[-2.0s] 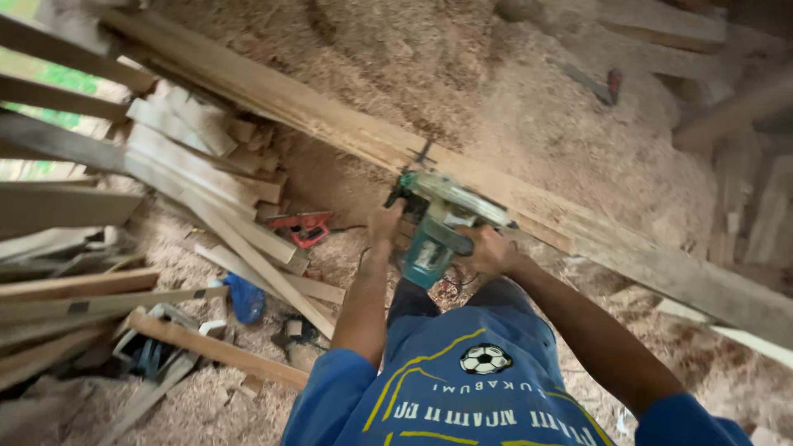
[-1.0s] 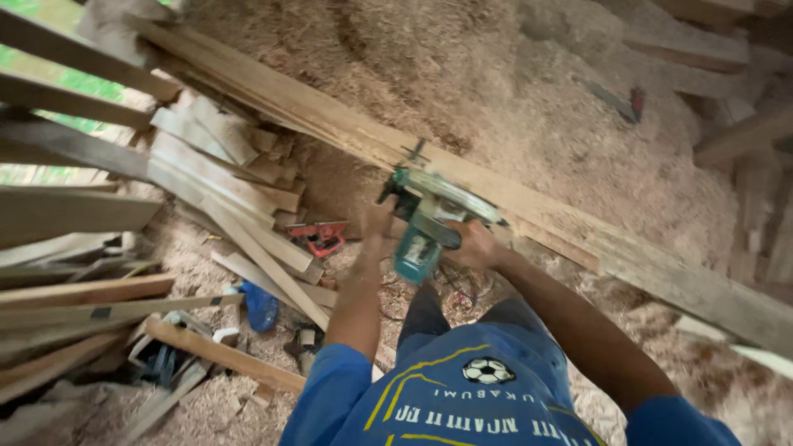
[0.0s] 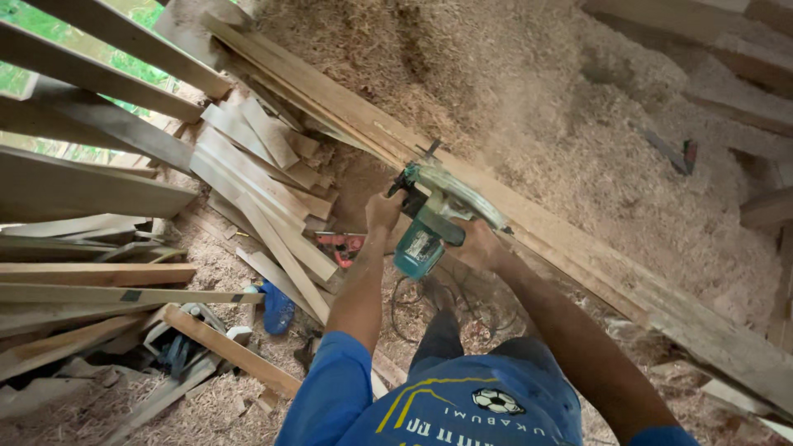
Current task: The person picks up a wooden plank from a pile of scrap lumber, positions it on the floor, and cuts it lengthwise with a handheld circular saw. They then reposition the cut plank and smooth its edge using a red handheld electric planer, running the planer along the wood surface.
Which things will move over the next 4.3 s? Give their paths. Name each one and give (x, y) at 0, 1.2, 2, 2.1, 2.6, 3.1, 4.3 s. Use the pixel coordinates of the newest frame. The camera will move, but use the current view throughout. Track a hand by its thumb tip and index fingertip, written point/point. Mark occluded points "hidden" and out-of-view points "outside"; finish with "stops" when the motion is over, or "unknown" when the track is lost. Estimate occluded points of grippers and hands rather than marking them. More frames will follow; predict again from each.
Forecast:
teal handheld circular saw: (436, 217) (418, 196) (394, 196) (390, 191) (366, 177) (343, 162) (291, 128)
left hand: (404, 189)/(396, 195) (389, 172)/(380, 174) (366, 167)/(357, 167) (361, 162)/(349, 149) (337, 151)/(333, 157) (318, 134)/(314, 147) (266, 97)/(264, 117)
right hand: (446, 246)/(447, 233) (428, 227)/(432, 206) (399, 222)/(397, 209) (393, 218)/(393, 207) (364, 200)/(368, 190) (342, 199)/(342, 180) (282, 149)/(287, 133)

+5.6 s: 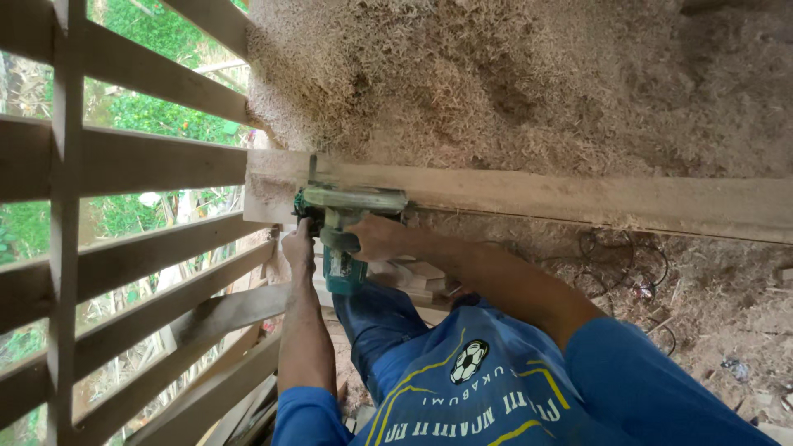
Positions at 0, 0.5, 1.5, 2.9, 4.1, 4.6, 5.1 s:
teal handheld circular saw: (346, 227) (320, 223) (683, 205) outside outside outside outside
long narrow wooden plank: (558, 208) (558, 208) (558, 208) (558, 208) (576, 208) (562, 242) (600, 276)
left hand: (307, 215)/(313, 232) (285, 208)/(291, 226) (436, 402)/(427, 409) outside (766, 238)/(772, 218) (760, 296)/(731, 313) (775, 382)/(750, 384)
right hand: (354, 256)/(349, 240) (323, 251)/(318, 238) (703, 239)/(696, 217) outside outside outside outside/(748, 270)

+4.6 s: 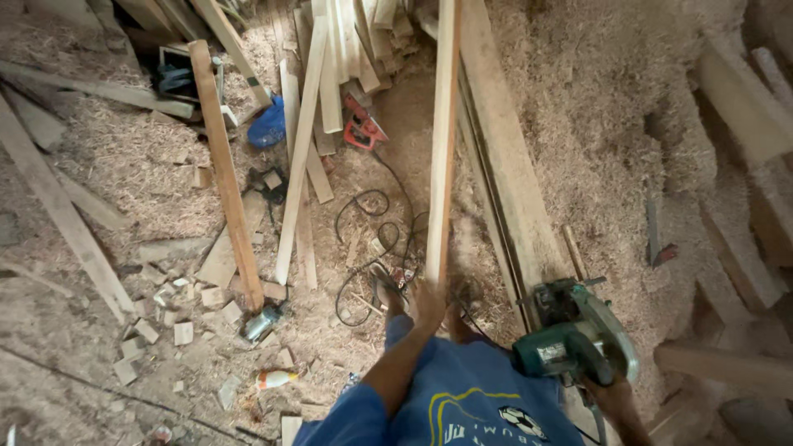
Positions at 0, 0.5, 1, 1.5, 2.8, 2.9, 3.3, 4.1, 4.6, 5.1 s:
teal handheld circular saw: (576, 337) (585, 342) (585, 342) (585, 342) (585, 342) (585, 342) (578, 365) (597, 376) (614, 394) (555, 370)
long narrow wooden plank: (445, 105) (430, 125) (410, 187) (399, 230) (475, 95) (472, 87) (473, 87) (492, 114) stops
left hand: (445, 284)/(422, 276) (375, 312)/(367, 295) (318, 322)/(304, 302) (408, 234)/(399, 218) (494, 102)/(500, 107) (495, 101)/(503, 105) (464, 110)/(491, 82) (491, 391)/(487, 381) (531, 404)/(525, 398) (506, 308)/(502, 261)
right hand: (575, 367)/(582, 370) (461, 223)/(470, 213) (385, 194)/(385, 203) (390, 249)/(411, 238) (530, 264)/(552, 265) (523, 267)/(544, 267) (554, 312)/(573, 308) (588, 381)/(595, 389) (613, 396)/(608, 403) (544, 375)/(557, 382)

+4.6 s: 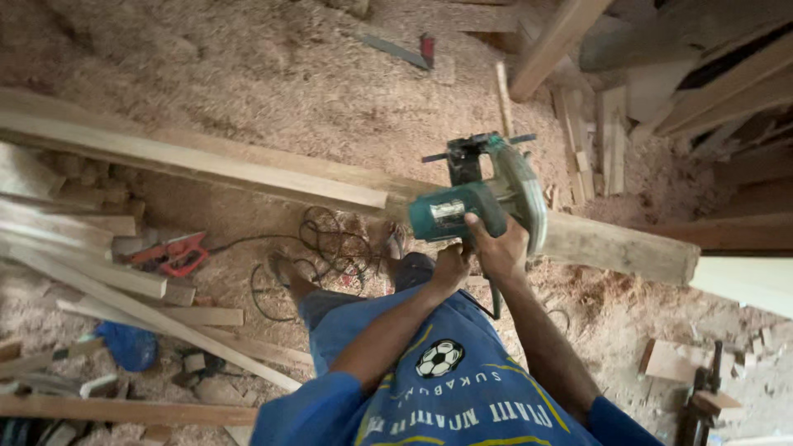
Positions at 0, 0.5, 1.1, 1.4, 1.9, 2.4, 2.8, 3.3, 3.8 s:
teal handheld circular saw: (483, 198) (440, 241) (427, 232) (406, 228) (394, 231) (360, 227) (327, 225) (292, 221) (267, 215)
left hand: (475, 252)/(471, 253) (382, 236)/(341, 211) (383, 221)/(347, 192) (359, 219)/(344, 195) (341, 218)/(344, 230) (312, 210)/(310, 221) (283, 208)/(289, 217) (249, 206)/(255, 206) (226, 200)/(233, 205)
right hand: (474, 215)/(483, 214) (426, 270)/(445, 252) (397, 268)/(413, 247) (384, 264)/(398, 248) (371, 265)/(388, 247) (329, 259)/(345, 242) (288, 256)/(304, 234) (257, 253)/(282, 233) (221, 245)/(245, 226)

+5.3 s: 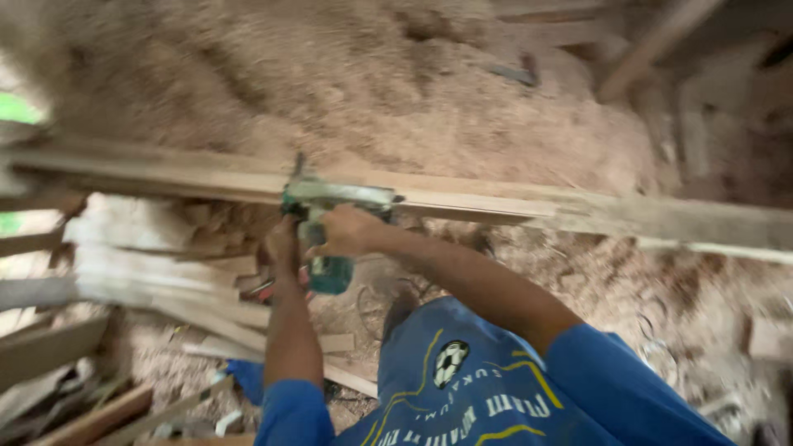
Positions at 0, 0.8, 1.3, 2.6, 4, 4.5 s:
teal handheld circular saw: (332, 225) (343, 209) (351, 224) (278, 222) (194, 212) (163, 209)
left hand: (299, 210)/(300, 210) (306, 197)/(310, 201) (313, 212)/(313, 209) (241, 211)/(243, 203) (162, 200)/(178, 210) (131, 198)/(145, 213)
right hand: (311, 260)/(331, 241) (333, 234)/(345, 217) (343, 249)/(357, 230) (249, 254)/(274, 240) (144, 248)/(176, 230) (107, 245)/(139, 230)

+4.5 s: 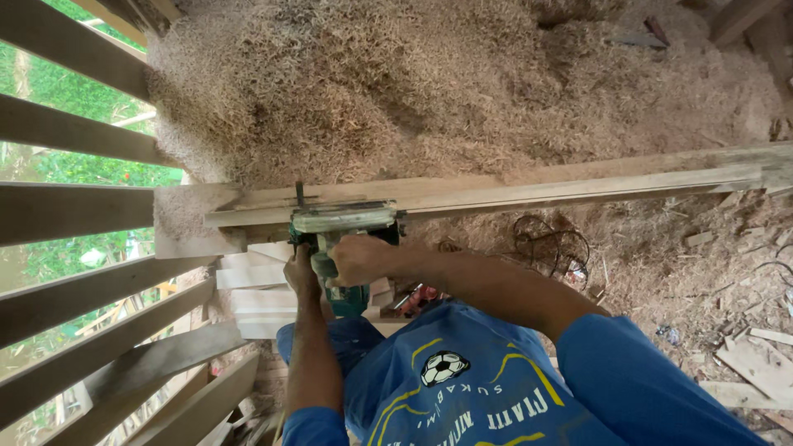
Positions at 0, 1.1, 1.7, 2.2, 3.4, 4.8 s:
teal handheld circular saw: (344, 245) (282, 253) (248, 259) (227, 262) (432, 256) (678, 249)
left hand: (304, 240)/(311, 252) (246, 245)/(260, 250) (228, 256)/(227, 252) (199, 254)/(207, 257) (369, 253)/(364, 259) (590, 247)/(569, 248)
right hand: (333, 288)/(346, 269) (260, 300)/(279, 280) (219, 304)/(240, 283) (200, 304)/(219, 284) (476, 300)/(467, 279) (760, 299)/(750, 280)

